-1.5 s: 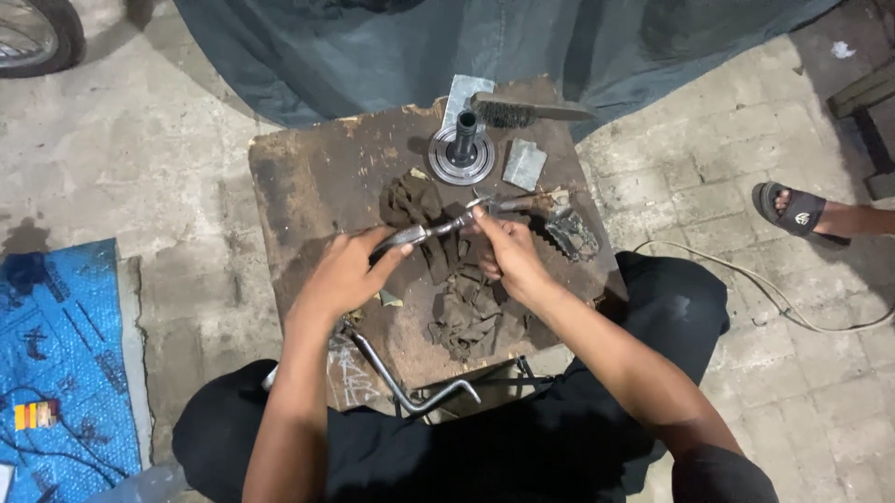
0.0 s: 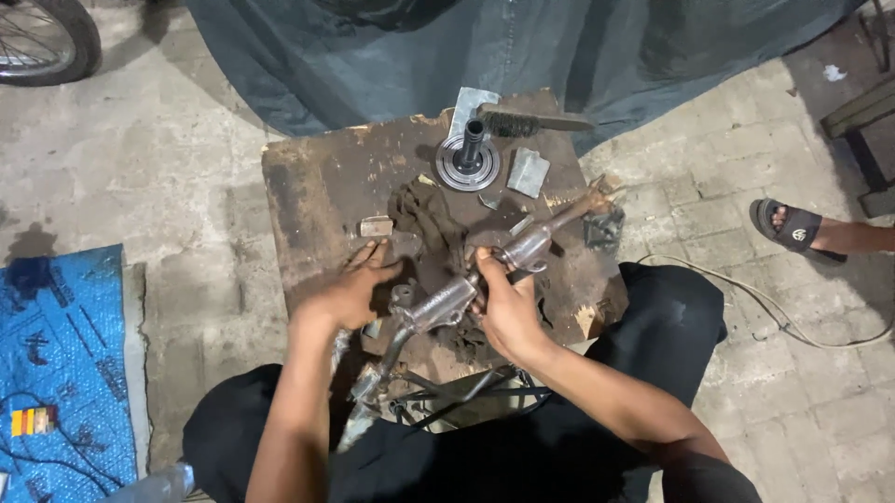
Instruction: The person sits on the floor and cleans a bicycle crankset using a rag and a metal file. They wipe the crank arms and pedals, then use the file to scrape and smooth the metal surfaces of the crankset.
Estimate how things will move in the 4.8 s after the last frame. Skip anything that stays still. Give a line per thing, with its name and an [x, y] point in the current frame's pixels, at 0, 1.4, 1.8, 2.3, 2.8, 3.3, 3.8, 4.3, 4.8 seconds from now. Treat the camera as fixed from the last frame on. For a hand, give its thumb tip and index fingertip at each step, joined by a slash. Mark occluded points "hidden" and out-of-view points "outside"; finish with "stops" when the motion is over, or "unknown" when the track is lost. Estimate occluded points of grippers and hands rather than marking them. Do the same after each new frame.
metal crank bar with pedals: [482, 279] [545, 298] [445, 254] [411, 276] [414, 280] stops
left hand: [377, 314]/[398, 265] [396, 310]/[396, 297] [401, 311]/[393, 238] [372, 287]/[376, 269] [371, 284]/[374, 267] [360, 243]/[343, 229] [347, 250]/[296, 218] [337, 259]/[297, 211] [348, 252]/[300, 214]
right hand: [476, 243]/[481, 256] [486, 293]/[487, 326] [424, 241]/[435, 261] [390, 261]/[413, 280] [391, 260]/[415, 279] [519, 187]/[521, 202] [581, 174]/[585, 194] [577, 202]/[581, 205] [579, 196]/[585, 200]

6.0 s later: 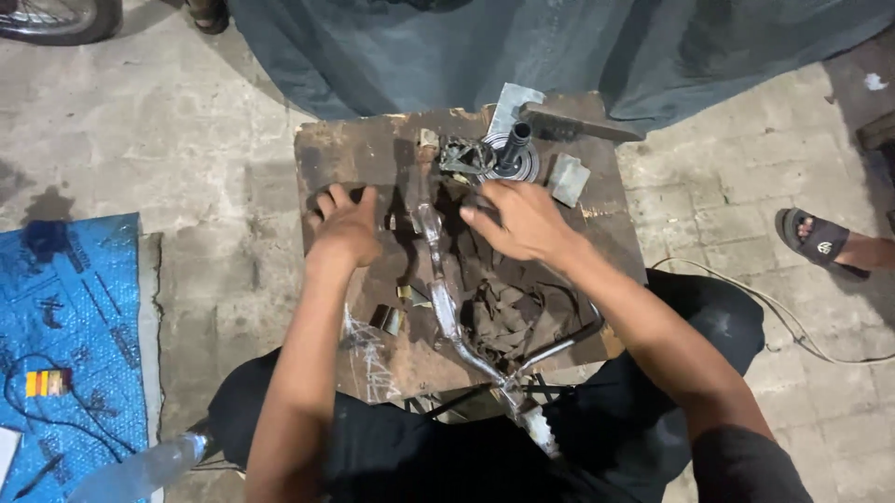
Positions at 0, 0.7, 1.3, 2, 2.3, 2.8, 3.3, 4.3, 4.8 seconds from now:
gray sandpaper piece: hidden [515, 191] [523, 191] [512, 190] [486, 184] [445, 208] [432, 202] hidden hidden
left hand: [369, 250]/[364, 196] [370, 253]/[365, 199] [372, 254]/[369, 203] [375, 256]/[371, 207] [408, 198]/[387, 179] [445, 218]/[420, 183] [457, 229]/[421, 186] [457, 245]/[424, 210] [453, 249]/[429, 225]
right hand: [468, 214]/[493, 209] [527, 200]/[532, 210] [531, 201]/[534, 213] [521, 206]/[526, 216] [491, 203]/[485, 209] [461, 214]/[453, 204] [443, 197]/[434, 193] [445, 186]/[448, 188] [465, 214]/[439, 203]

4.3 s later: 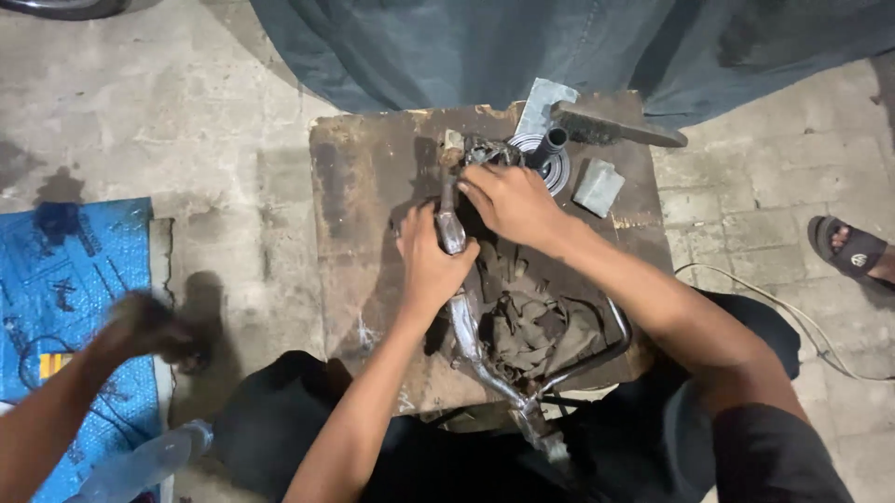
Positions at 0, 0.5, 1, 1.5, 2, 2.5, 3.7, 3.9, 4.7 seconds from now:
gray sandpaper piece: hidden hidden [459, 197] [464, 192] [456, 194] [462, 182] [459, 198] [468, 185] [475, 177]
left hand: [476, 246]/[442, 206] [471, 250]/[446, 222] stops
right hand: [468, 184]/[471, 187] [488, 216]/[460, 203] [469, 207]/[461, 206] [474, 201]/[468, 199] [470, 197]/[465, 198] [474, 183]/[470, 188] [465, 200]/[468, 200] [475, 190]/[475, 192] [482, 185]/[489, 188]

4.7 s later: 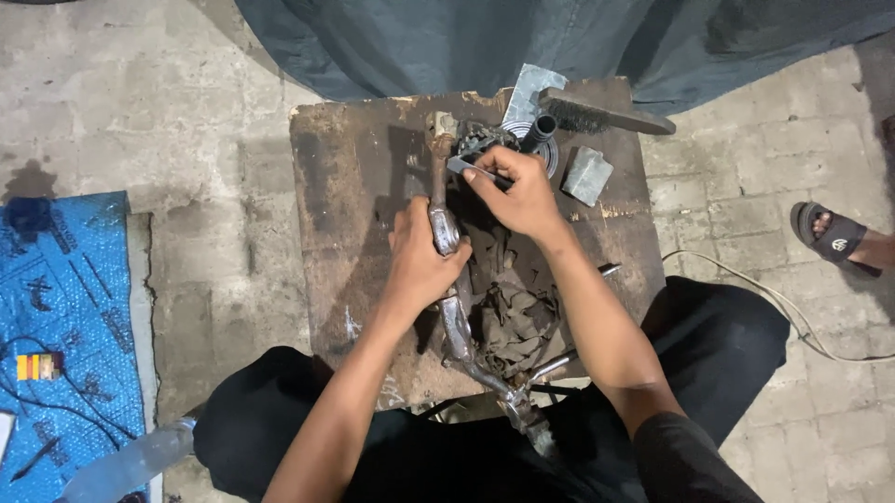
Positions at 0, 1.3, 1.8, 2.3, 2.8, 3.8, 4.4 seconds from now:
gray sandpaper piece: [460, 166] hidden [539, 208] stops
yellowish-gray sandpaper piece: hidden [412, 294] [413, 232] [436, 226] [463, 187] [450, 192] [447, 179]
left hand: [465, 243]/[437, 209] [411, 294]/[417, 283] [400, 250]/[411, 224] [425, 241]/[434, 225] [445, 237]/[422, 201] [463, 254]/[428, 200] [466, 257]/[431, 209]
right hand: [468, 174]/[474, 177] [455, 192]/[455, 195] [439, 232]/[444, 227] [436, 229]/[451, 235] [469, 184]/[475, 179] [458, 194]/[453, 198] [454, 178]/[447, 186]

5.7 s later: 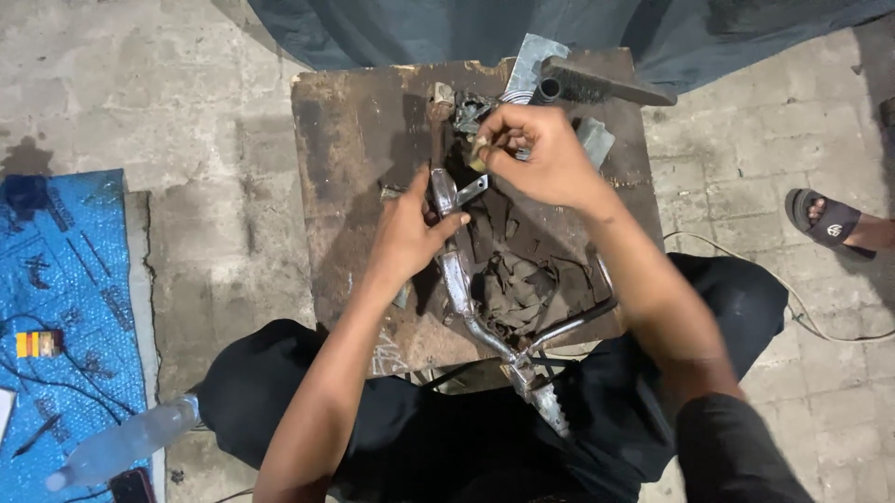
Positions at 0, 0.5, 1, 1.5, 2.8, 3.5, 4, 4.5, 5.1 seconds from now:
yellowish-gray sandpaper piece: [478, 152] [493, 213] [485, 224] [460, 199] hidden [439, 186] [459, 214] [463, 210] [459, 223]
left hand: [468, 218]/[427, 172] [454, 220]/[446, 191] [423, 191]/[429, 187] [439, 201]/[442, 193] [436, 221]/[440, 198] [417, 196]/[425, 188] [449, 219]/[454, 201] [445, 202]/[437, 202] [456, 223]/[460, 218]
right hand: [482, 153]/[482, 143] [499, 211]/[496, 195] [479, 221]/[477, 213] [472, 208]/[464, 192] [452, 231]/[451, 199] [456, 218]/[455, 190] [465, 217]/[461, 209] [474, 206]/[470, 210] [468, 218]/[467, 218]

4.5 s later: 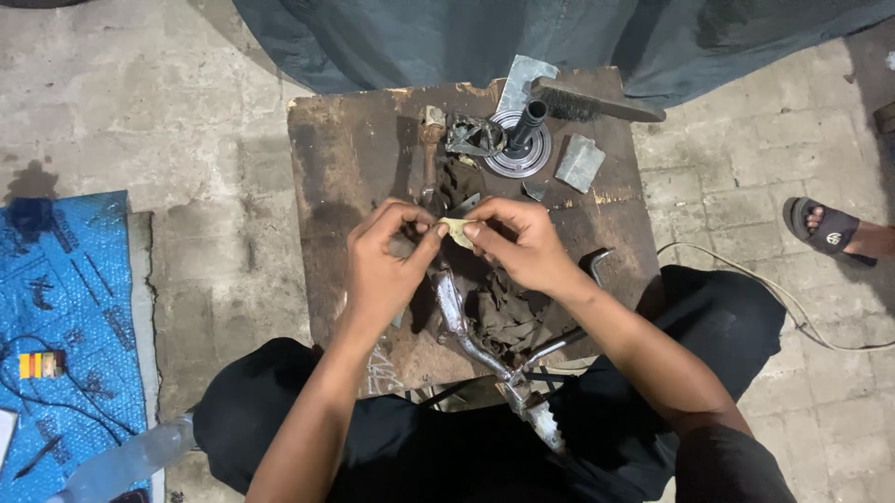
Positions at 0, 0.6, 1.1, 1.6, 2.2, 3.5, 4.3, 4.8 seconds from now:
yellowish-gray sandpaper piece: [457, 231] [453, 243] [461, 252] [463, 250] [467, 238] [462, 245] [477, 244] [476, 266]
left hand: [438, 223]/[431, 223] [450, 244]/[454, 239] [457, 245]/[461, 249] [450, 242]/[461, 247] [456, 242]/[456, 240] [456, 247]/[461, 234] [458, 259]/[462, 251] [463, 264]/[470, 266]
right hand: [467, 227]/[464, 231] [462, 239]/[461, 239] [466, 250]/[467, 249] [472, 250]/[463, 237] [477, 240]/[473, 226] [476, 243]/[471, 236] [472, 259]/[475, 254] [475, 253]/[479, 272]

